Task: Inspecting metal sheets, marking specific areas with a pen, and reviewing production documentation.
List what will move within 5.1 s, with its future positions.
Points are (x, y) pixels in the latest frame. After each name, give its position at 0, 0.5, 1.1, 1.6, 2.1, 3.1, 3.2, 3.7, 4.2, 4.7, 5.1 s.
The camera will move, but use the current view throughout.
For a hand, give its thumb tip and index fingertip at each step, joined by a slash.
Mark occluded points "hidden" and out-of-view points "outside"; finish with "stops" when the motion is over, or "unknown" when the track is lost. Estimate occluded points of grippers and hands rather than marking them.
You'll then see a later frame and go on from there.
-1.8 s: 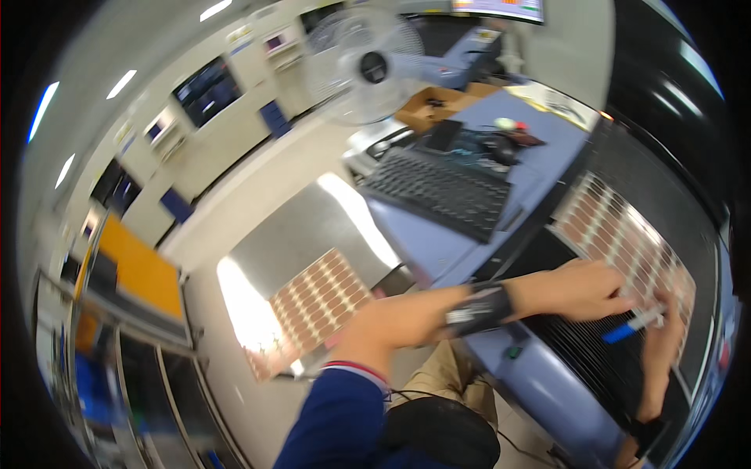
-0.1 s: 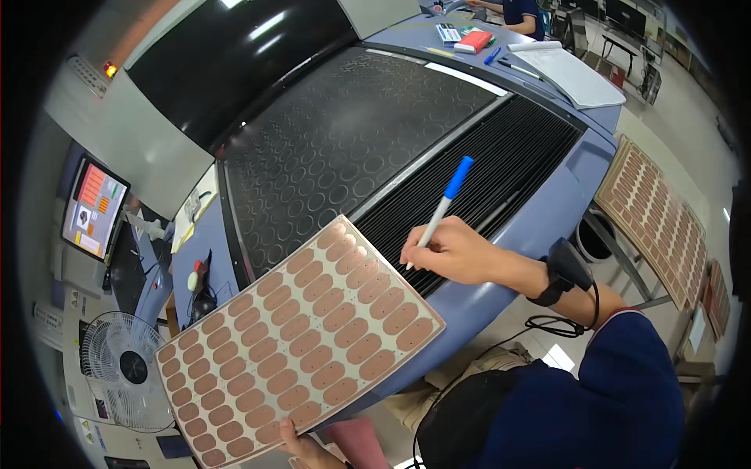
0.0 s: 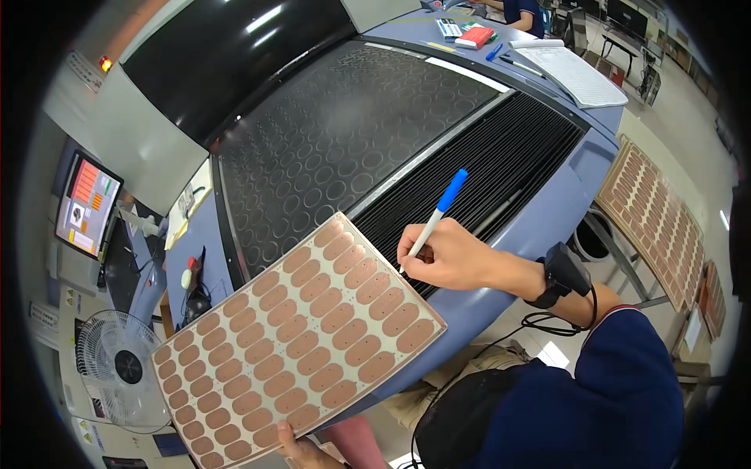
copper sheet with oval pattern: (283, 342) (286, 339) (287, 342) outside outside outside outside stops
copper sheet with oval pattern: (654, 219) (654, 219) (654, 219) (654, 219) (654, 219) (654, 219) (654, 219) (666, 224) hidden outside (310, 128)
white pen with blue cap: (434, 219) (439, 237) (437, 228) (486, 197) (470, 198) (664, 204) (655, 224) (638, 280) hidden (685, 148) (390, 157)
left hand: (279, 423)/(275, 407) (278, 429)/(273, 414) (277, 428)/(271, 412) outside outside (355, 458)/(347, 458) outside (248, 442)/(235, 435) (283, 429)/(272, 404) (286, 426)/(275, 407) (286, 421)/(280, 402)
right hand: (406, 263)/(407, 263) (405, 271)/(409, 268) (413, 273)/(415, 271) (444, 221)/(446, 226) (436, 224)/(439, 227) (648, 203)/(651, 186) (648, 234)/(657, 214) (648, 271)/(655, 258) unknown

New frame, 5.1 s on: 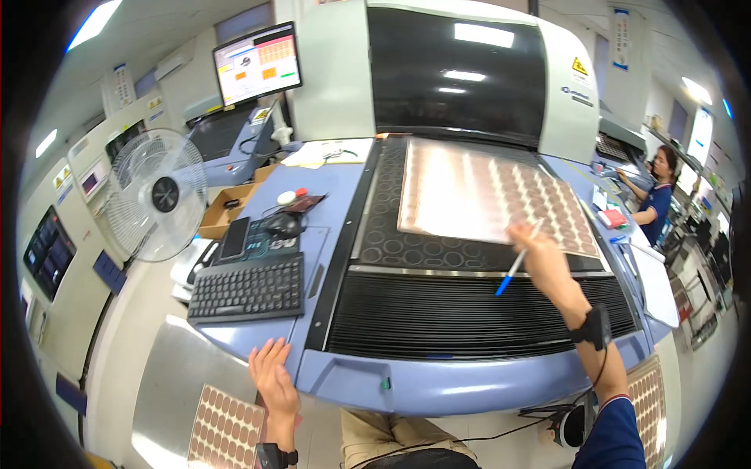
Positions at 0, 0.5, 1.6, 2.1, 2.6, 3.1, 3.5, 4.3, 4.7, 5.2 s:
copper sheet with oval pattern: (493, 199) (457, 238) (446, 162) stops
white pen with blue cap: (519, 259) (479, 295) (483, 308) (488, 309) (494, 305) (496, 304) (480, 320) (475, 322) (462, 327) (463, 327)
left hand: (278, 367)/(285, 350) (264, 356)/(271, 342) (442, 287)/(438, 282) (449, 293)/(449, 287) (454, 289)/(448, 283) (452, 287)/(443, 283) (445, 291)/(429, 296) (439, 305)/(435, 305) (428, 305)/(431, 297) (431, 303)/(436, 297)
right hand: (523, 250)/(511, 234) (464, 293)/(467, 271) (470, 293)/(463, 277) (473, 294)/(464, 280) (478, 288)/(470, 276) (480, 287)/(470, 272) (470, 304)/(459, 289) (461, 318)/(450, 301) (452, 322)/(442, 305) (454, 322)/(445, 300)

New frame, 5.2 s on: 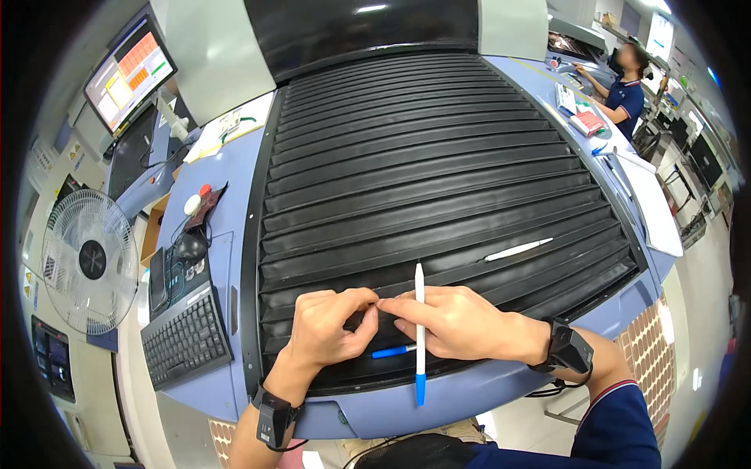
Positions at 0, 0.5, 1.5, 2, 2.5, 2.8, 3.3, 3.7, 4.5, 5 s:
copper sheet with oval pattern: (367, 89) (367, 89) (367, 89) (367, 89) (367, 89) (367, 89) (396, 189) (397, 171) (431, 168) (406, 189)
white pen with blue cap: (420, 334) (421, 333) (415, 336) (419, 332) (414, 327) (440, 272) (450, 250) (460, 225) (490, 236) (467, 253)
left hand: (372, 307)/(373, 301) (372, 300)/(369, 298) (369, 306)/(367, 302) (375, 303)/(374, 296) (361, 295)/(355, 297) (302, 262)/(292, 263) (297, 260)/(270, 244) (233, 238)/(220, 218) (337, 263)/(312, 231) (328, 271)/(300, 252)
right hand: (407, 328)/(387, 304) (405, 328)/(385, 299) (397, 332)/(378, 305) (407, 323)/(390, 298) (411, 319)/(389, 297) (431, 259)/(421, 235) (446, 229)/(444, 199) (446, 212)/(450, 194) (450, 227)/(435, 230) (450, 248)/(452, 226)

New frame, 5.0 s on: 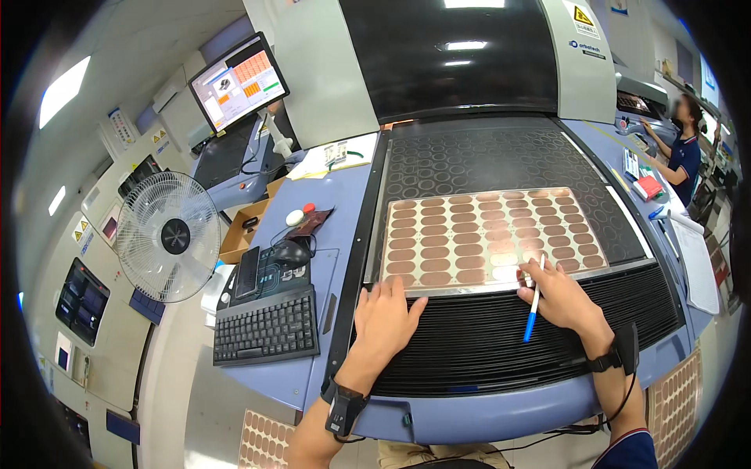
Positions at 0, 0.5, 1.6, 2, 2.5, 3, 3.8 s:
copper sheet with oval pattern: (490, 239) (482, 240) (471, 214) (471, 214) hidden hidden hidden
white pen with blue cap: (535, 298) (517, 310) (514, 318) (509, 351) (510, 353) (505, 353) (504, 357)
left hand: (420, 297)/(398, 277) (394, 291)/(375, 290) (462, 313)/(463, 298) (479, 334)/(479, 325) (477, 334)/(476, 329) (475, 335)/(475, 330) (472, 338)/(473, 332)
right hand: (522, 292)/(526, 274) (508, 302)/(511, 278) (499, 309)/(499, 289) (490, 343)/(490, 326) (494, 340)/(490, 328) (494, 341)/(490, 328) (491, 345)/(489, 331)

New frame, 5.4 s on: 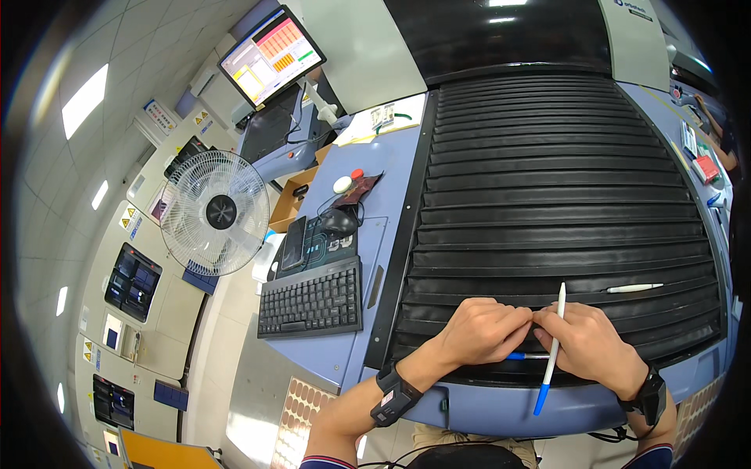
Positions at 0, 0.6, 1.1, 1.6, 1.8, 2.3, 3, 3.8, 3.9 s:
copper sheet with oval pattern: (530, 183) (530, 183) (530, 183) (530, 183) (530, 183) (530, 183) (530, 183) (532, 207) (536, 203)
white pen with blue cap: (552, 349) (552, 349) (552, 348) (552, 349) (553, 349) (553, 348) (599, 286) (591, 254) (592, 254)
left hand: (522, 325)/(525, 318) (522, 325)/(525, 318) (523, 323)/(524, 319) (522, 326)/(525, 319) (522, 325)/(526, 319) (522, 326)/(525, 320) (458, 247)/(443, 232) (451, 227)/(432, 217) (446, 215)/(429, 206)
right hand: (540, 334)/(542, 320) (540, 335)/(541, 319) (540, 335)/(542, 320) (539, 335)/(542, 321) (539, 335)/(542, 321) (540, 335)/(542, 320) (589, 263)/(587, 249) (583, 245)/(581, 219) (584, 245)/(582, 219)

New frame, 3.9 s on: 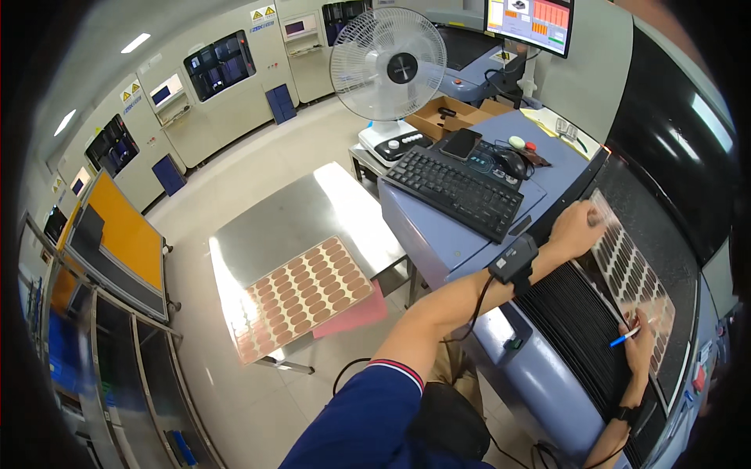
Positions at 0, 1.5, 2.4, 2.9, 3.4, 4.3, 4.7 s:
copper sheet with oval pattern: (634, 272) (538, 311) (537, 311) (537, 311) (481, 256) (295, 300) (294, 298)
white pen with blue cap: (625, 335) (607, 437) (607, 444) (611, 439) (611, 459) (618, 450) (617, 450)
left hand: (599, 227)/(591, 213) (476, 280)/(466, 232) unknown
right hand: (627, 326)/(637, 310) (599, 412)/(597, 414) (596, 417)/(596, 419) (597, 419)/(597, 420) (607, 435)/(603, 438) (616, 437)/(612, 437) (615, 436)/(610, 435)

